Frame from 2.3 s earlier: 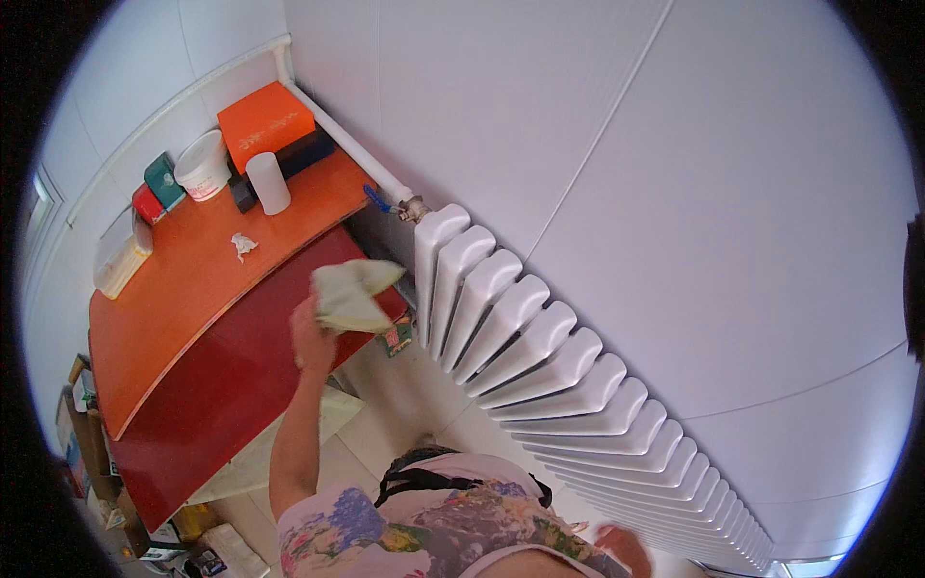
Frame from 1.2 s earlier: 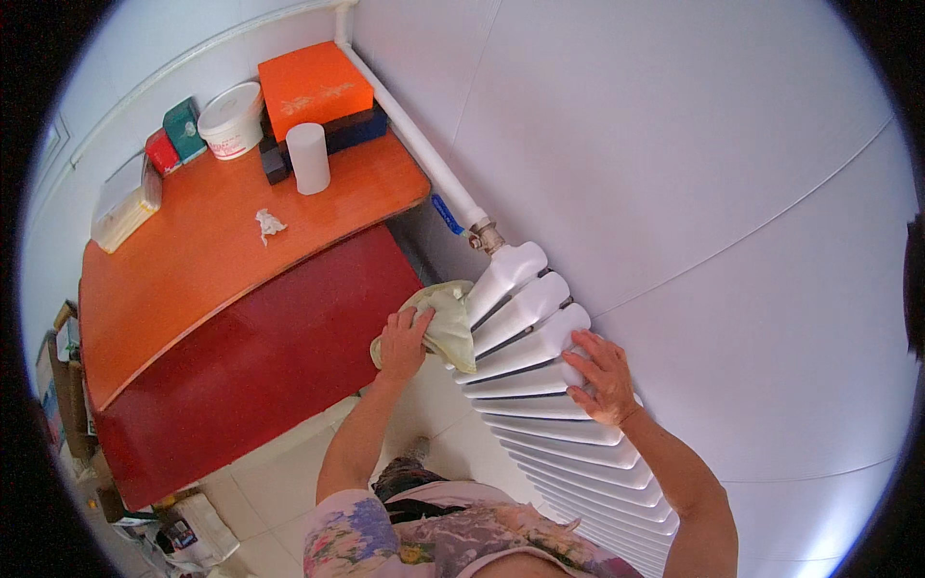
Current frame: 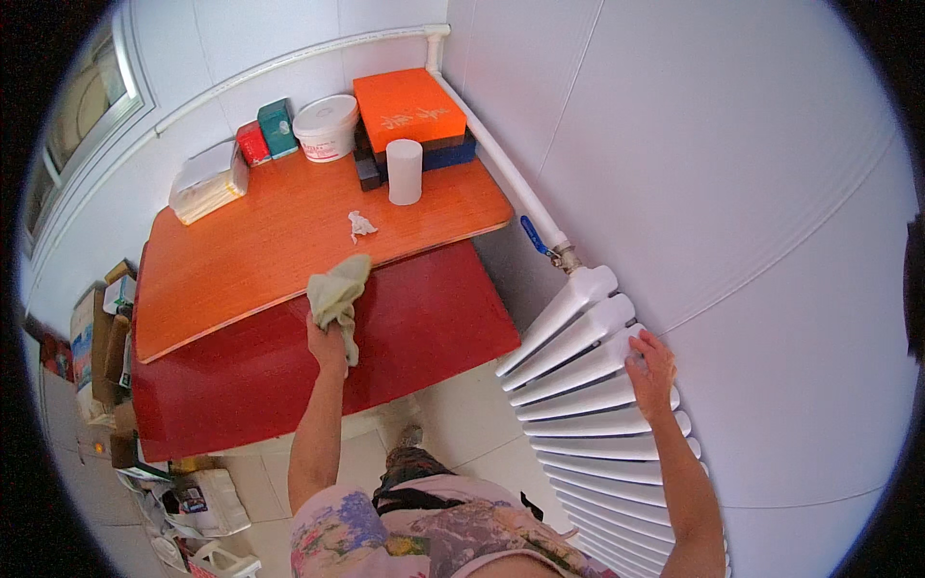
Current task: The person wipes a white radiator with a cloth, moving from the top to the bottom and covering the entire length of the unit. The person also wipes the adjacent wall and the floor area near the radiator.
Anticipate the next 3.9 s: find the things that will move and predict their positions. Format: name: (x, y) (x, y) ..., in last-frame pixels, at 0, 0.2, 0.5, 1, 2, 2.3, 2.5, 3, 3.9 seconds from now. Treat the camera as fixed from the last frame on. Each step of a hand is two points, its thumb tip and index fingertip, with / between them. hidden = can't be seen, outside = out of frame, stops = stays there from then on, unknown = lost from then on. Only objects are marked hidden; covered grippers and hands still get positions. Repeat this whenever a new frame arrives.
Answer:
pale green cloth: (338, 296) (352, 257) (398, 257) (466, 213) (284, 279) (289, 253) (231, 252) (283, 235) (309, 335)
left hand: (333, 322)/(322, 304) (337, 275)/(329, 260) (379, 274)/(378, 252) (453, 228)/(456, 202) (279, 302)/(265, 281) (282, 271)/(261, 248) (234, 276)/(212, 267) (288, 251)/(270, 230) (299, 366)/(282, 340)
right hand: (626, 366)/(632, 342) (625, 374)/(633, 348) (630, 382)/(639, 356) (631, 385)/(638, 360) (647, 379)/(651, 356) (645, 377)/(651, 358) (646, 383)/(652, 362) (643, 386)/(647, 362) (637, 368)/(641, 344)

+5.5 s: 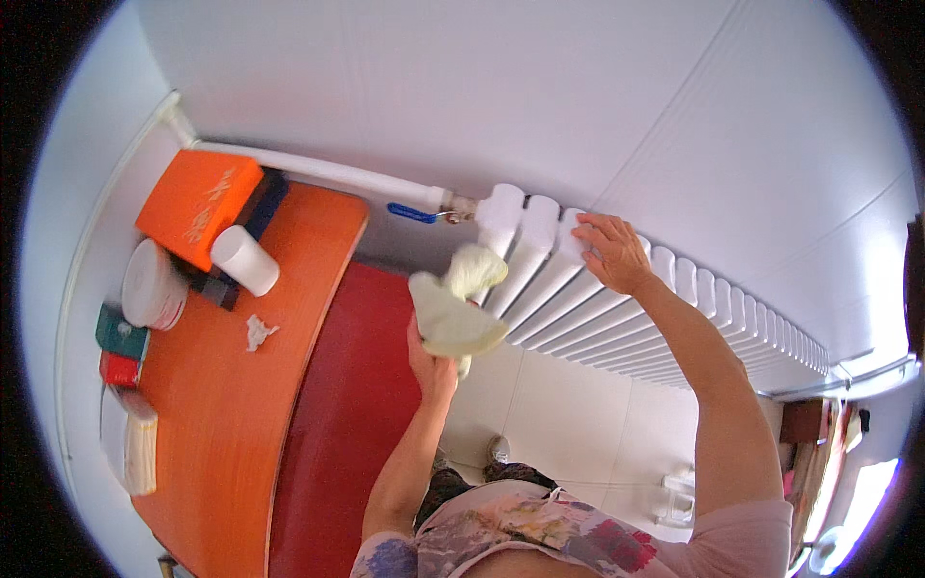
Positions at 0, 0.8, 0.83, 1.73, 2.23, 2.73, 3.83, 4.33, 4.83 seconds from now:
pale green cloth: (458, 305) (526, 209) (527, 206) (533, 206) (564, 224) (577, 217) (557, 211) (606, 245) (525, 205)
left hand: (453, 325)/(430, 306) (522, 241)/(503, 193) (523, 240)/(508, 189) (515, 223)/(523, 189) (544, 240)/(554, 210) (556, 226)/(563, 196) (538, 217)/(540, 189) (590, 253)/(590, 225) (510, 219)/(505, 196)
right hand: (590, 255)/(578, 234) (584, 259)/(578, 235) (582, 258)/(576, 234) (583, 260)/(578, 230) (584, 264)/(585, 222) (580, 257)/(585, 230) (612, 293)/(598, 258) (652, 308)/(645, 270) (655, 288)/(653, 251)

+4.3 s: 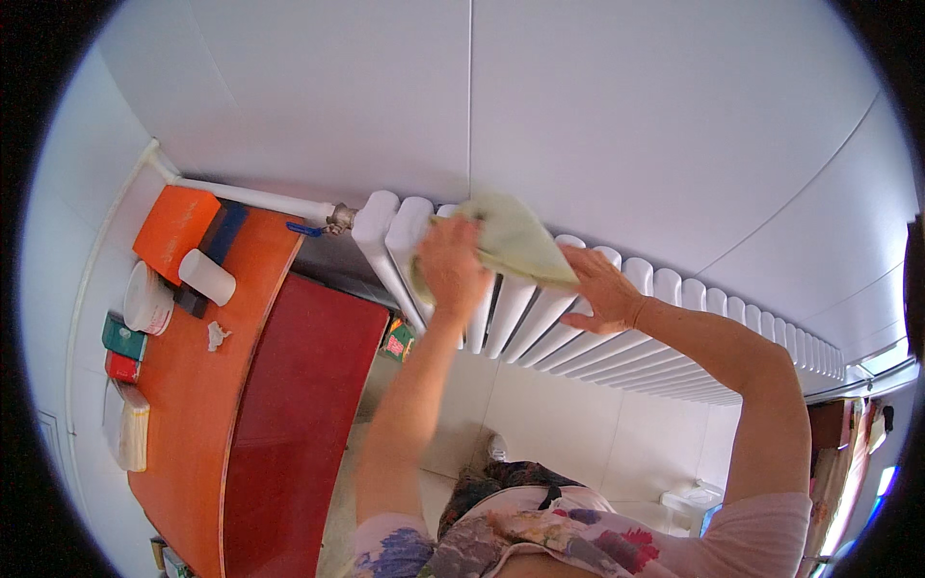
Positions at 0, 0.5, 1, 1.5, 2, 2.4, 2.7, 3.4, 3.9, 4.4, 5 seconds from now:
pale green cloth: (499, 243) (405, 211) (443, 275) (485, 328) (452, 305) (424, 314) (439, 318) (455, 329) (474, 325) (478, 313) (311, 425)
left hand: (483, 253)/(472, 222) (391, 226)/(382, 205) (446, 280)/(414, 267) (492, 321)/(472, 313) (446, 299)/(436, 294) (442, 304)/(424, 302) (450, 315)/(432, 311) (459, 331)/(443, 323) (479, 325)/(460, 316) (477, 311)/(467, 301) (318, 434)/(294, 434)
right hand: (566, 311)/(549, 267) (572, 288)/(565, 245) (580, 287)/(570, 243) (590, 290)/(576, 245) (589, 286)/(575, 240) (593, 288)/(580, 242) (590, 287)/(576, 241) (585, 287)/(574, 242) (565, 282)/(559, 239) (559, 279)/(555, 238) (571, 283)/(563, 241)

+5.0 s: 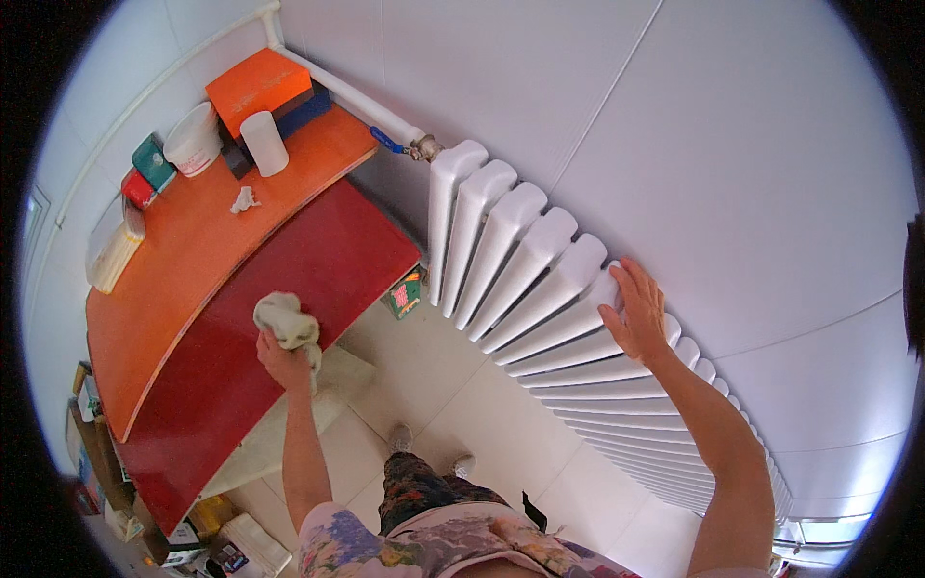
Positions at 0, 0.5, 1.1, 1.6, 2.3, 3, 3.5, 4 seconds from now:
pale green cloth: (289, 327) (414, 242) (439, 287) (441, 301) (446, 285) (434, 322) (426, 256) (430, 303)
left hand: (292, 338)/(269, 326) (415, 256)/(396, 233) (448, 287)/(426, 266) (446, 312)/(435, 286) (451, 273)/(442, 260) (439, 318)/(439, 311) (410, 256)/(414, 244) (436, 308)/(426, 297)
right hand: (603, 311)/(615, 270) (610, 319)/(622, 274) (613, 327)/(621, 280) (611, 325)/(620, 279) (630, 310)/(634, 269) unknown

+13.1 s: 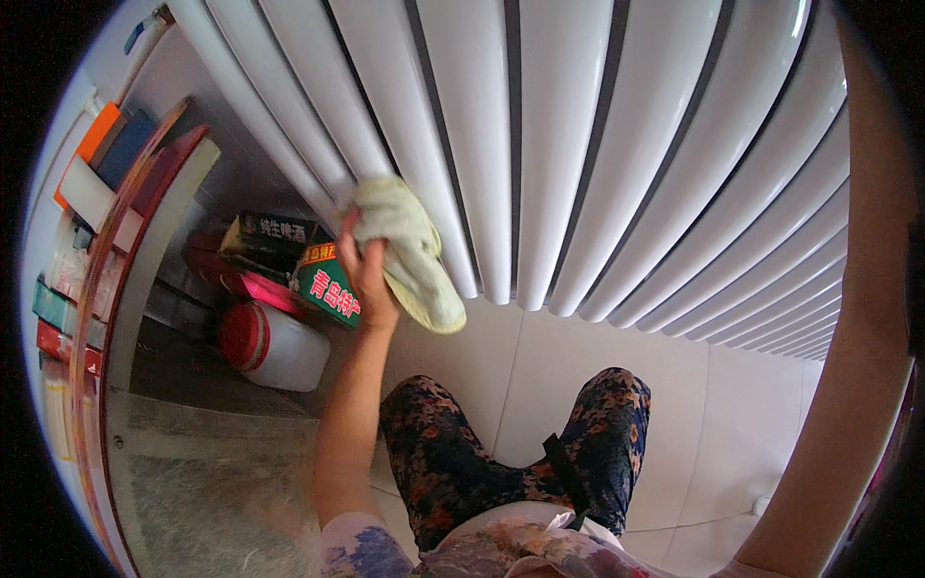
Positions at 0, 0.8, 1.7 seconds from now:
pale green cloth: (405, 249) (283, 167) (407, 305)
left hand: (383, 239)/(373, 215) (279, 179)/(226, 147) (399, 302)/(385, 279)

